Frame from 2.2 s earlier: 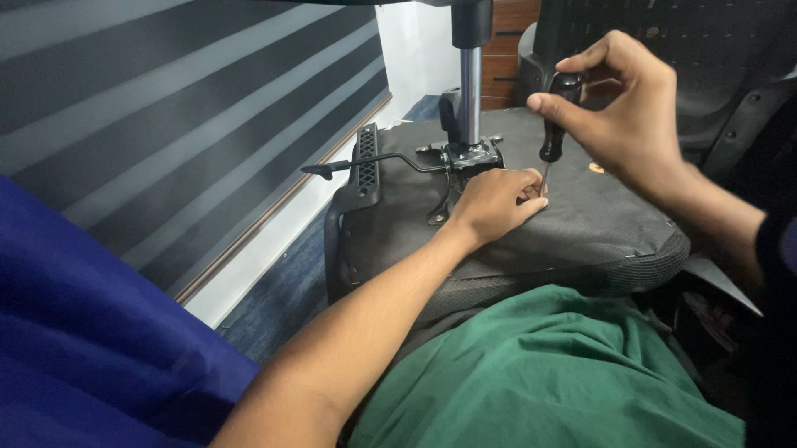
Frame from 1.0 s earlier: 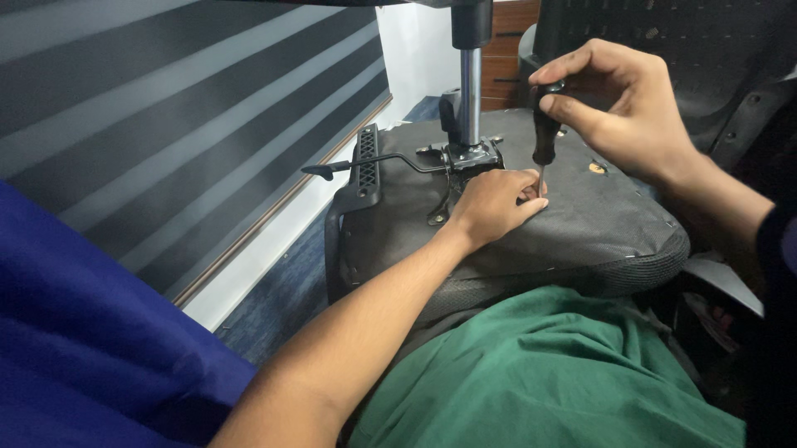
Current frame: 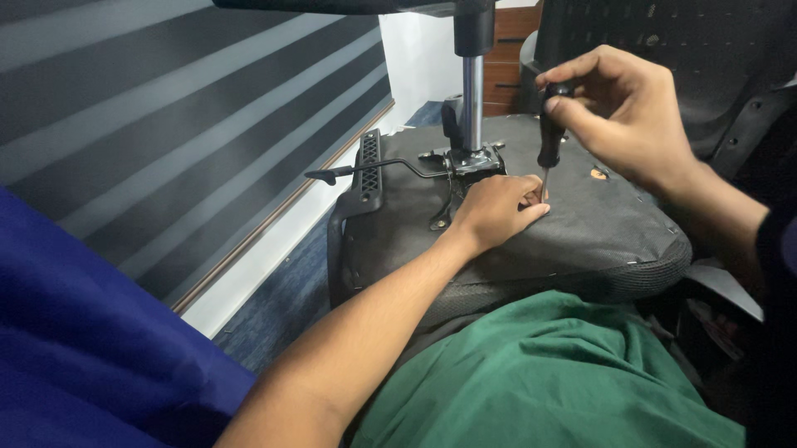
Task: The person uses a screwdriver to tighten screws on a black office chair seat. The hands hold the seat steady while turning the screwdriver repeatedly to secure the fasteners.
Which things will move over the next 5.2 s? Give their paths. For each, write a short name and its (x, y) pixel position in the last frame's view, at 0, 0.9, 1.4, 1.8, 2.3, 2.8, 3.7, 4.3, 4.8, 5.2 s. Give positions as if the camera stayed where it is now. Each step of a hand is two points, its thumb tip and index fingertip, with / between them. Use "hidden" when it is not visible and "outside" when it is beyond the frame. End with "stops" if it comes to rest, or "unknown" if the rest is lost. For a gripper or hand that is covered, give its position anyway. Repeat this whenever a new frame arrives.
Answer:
right hand: (552, 107)/(549, 82) (548, 128)/(540, 99) (558, 111)/(554, 92) (563, 110)/(558, 92) (548, 110)/(558, 89) (568, 93)/(559, 58) (560, 109)/(562, 76) (573, 97)/(570, 73) (570, 95)/(568, 69) (562, 98)/(563, 65)

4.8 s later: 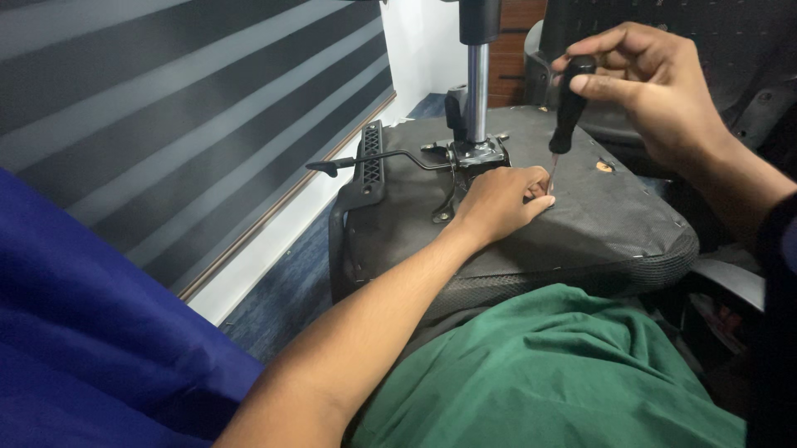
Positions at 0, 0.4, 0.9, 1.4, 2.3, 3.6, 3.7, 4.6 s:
black-handled screwdriver: (565, 126) (561, 125) (569, 123) (569, 129) (552, 124) (578, 119) (572, 118) (522, 128)
left hand: (551, 201)/(544, 194) (550, 203)/(543, 193) (549, 201)/(544, 193) (553, 187)/(553, 174) (559, 184)/(546, 186) (567, 184)/(560, 153) (572, 172)/(577, 159) (570, 175)/(531, 175)
right hand: (579, 81)/(576, 54) (570, 83)/(572, 50) (587, 71)/(587, 48) (588, 78)/(584, 62) (540, 64)/(546, 57) (567, 68)/(569, 36) (573, 72)/(573, 39) (536, 83)/(567, 39)

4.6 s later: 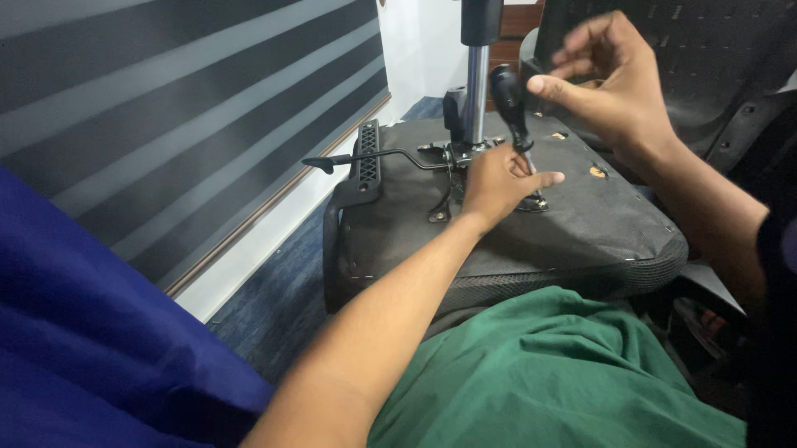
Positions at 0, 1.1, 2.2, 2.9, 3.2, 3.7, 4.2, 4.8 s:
black-handled screwdriver: (519, 131) (571, 123) (560, 120) (555, 119) (565, 125) (562, 121) (566, 122) (561, 116)
left hand: (565, 178)/(527, 177) (563, 186)/(553, 171) (557, 183)/(556, 169) (562, 171)/(554, 162) (559, 184)/(544, 176) stops
right hand: (537, 86)/(568, 44) (575, 58)/(569, 42) (549, 70)/(566, 42) (559, 61)/(570, 43) (546, 82)/(557, 59) (547, 78)/(570, 35) (549, 72)/(573, 44) (555, 81)/(561, 41)

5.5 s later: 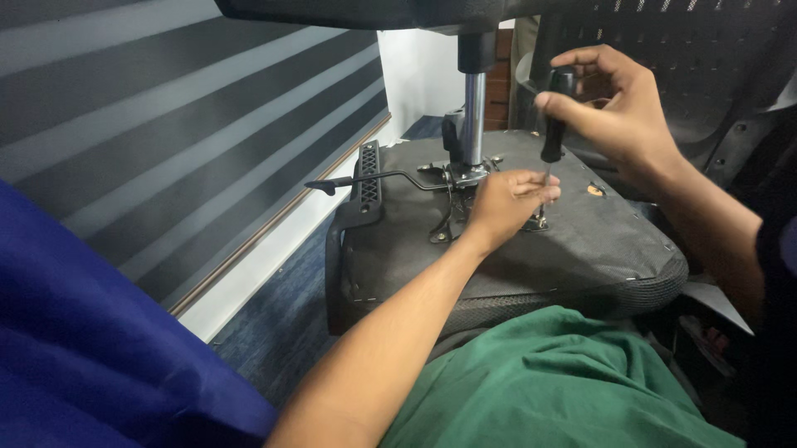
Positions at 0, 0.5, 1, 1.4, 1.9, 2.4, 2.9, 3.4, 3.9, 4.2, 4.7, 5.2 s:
black-handled screwdriver: (553, 141) (561, 141) (556, 142) (550, 138) (546, 139) (553, 138) (558, 143) (535, 146) (545, 141) (552, 139) (558, 139) (543, 138)
left hand: (559, 193)/(557, 180) (556, 200)/(549, 187) (558, 195)/(552, 184) (551, 181)/(558, 167) (549, 181)/(552, 167) (552, 191)/(547, 177) (554, 196)/(542, 187) (550, 195)/(546, 185) (554, 193)/(556, 182) (555, 188)/(562, 173) (554, 190)/(561, 177) (554, 186)/(557, 179)
right hand: (542, 105)/(552, 66) (549, 100)/(572, 71) (535, 109)/(549, 79) (556, 91)/(556, 56) (543, 108)/(549, 43) (542, 96)/(572, 57) (536, 108)/(550, 80) (528, 118)/(540, 83) (524, 119)/(544, 66) (547, 99)/(561, 58) (551, 92)/(575, 59) (551, 97)/(549, 63)

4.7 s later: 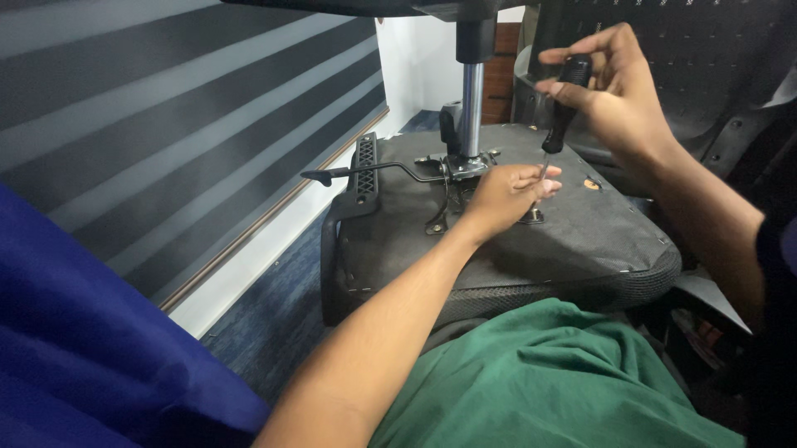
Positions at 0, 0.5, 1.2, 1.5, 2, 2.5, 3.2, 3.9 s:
black-handled screwdriver: (558, 131) (543, 130) (536, 146) (543, 141) (564, 125) (565, 133) stops
left hand: (552, 183)/(560, 170) (553, 179)/(556, 172) (549, 190)/(551, 189) (545, 189)/(545, 179) (536, 214)/(539, 190) (540, 215)/(542, 186) (540, 215)/(542, 201) (545, 209)/(540, 202)
right hand: (552, 83)/(576, 49) (552, 88)/(551, 53) (525, 117)/(525, 90) (548, 92)/(548, 66) (582, 61)/(588, 46) (578, 77)/(583, 58) (580, 68)/(574, 47) (569, 88)/(575, 56)

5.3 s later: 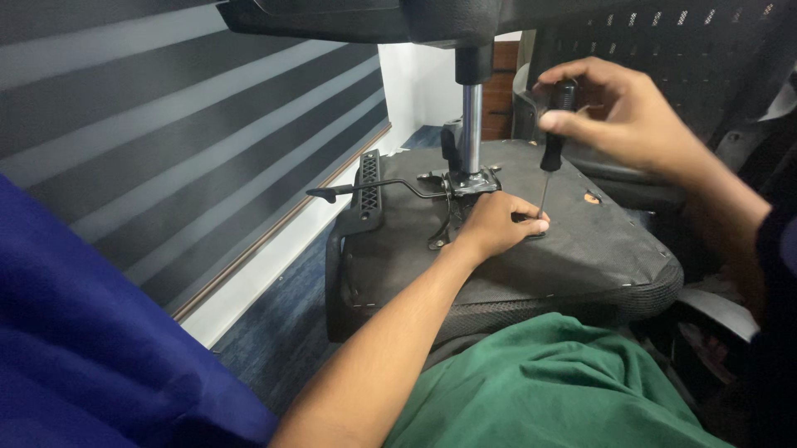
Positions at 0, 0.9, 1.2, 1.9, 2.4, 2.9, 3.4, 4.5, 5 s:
right hand: (557, 127)/(551, 90) (560, 112)/(551, 83) (539, 121)/(538, 80) (549, 109)/(566, 83) (552, 110)/(554, 79) (555, 97)/(555, 78) (547, 111)/(562, 82) (541, 112)/(553, 84) (543, 113)/(549, 83)

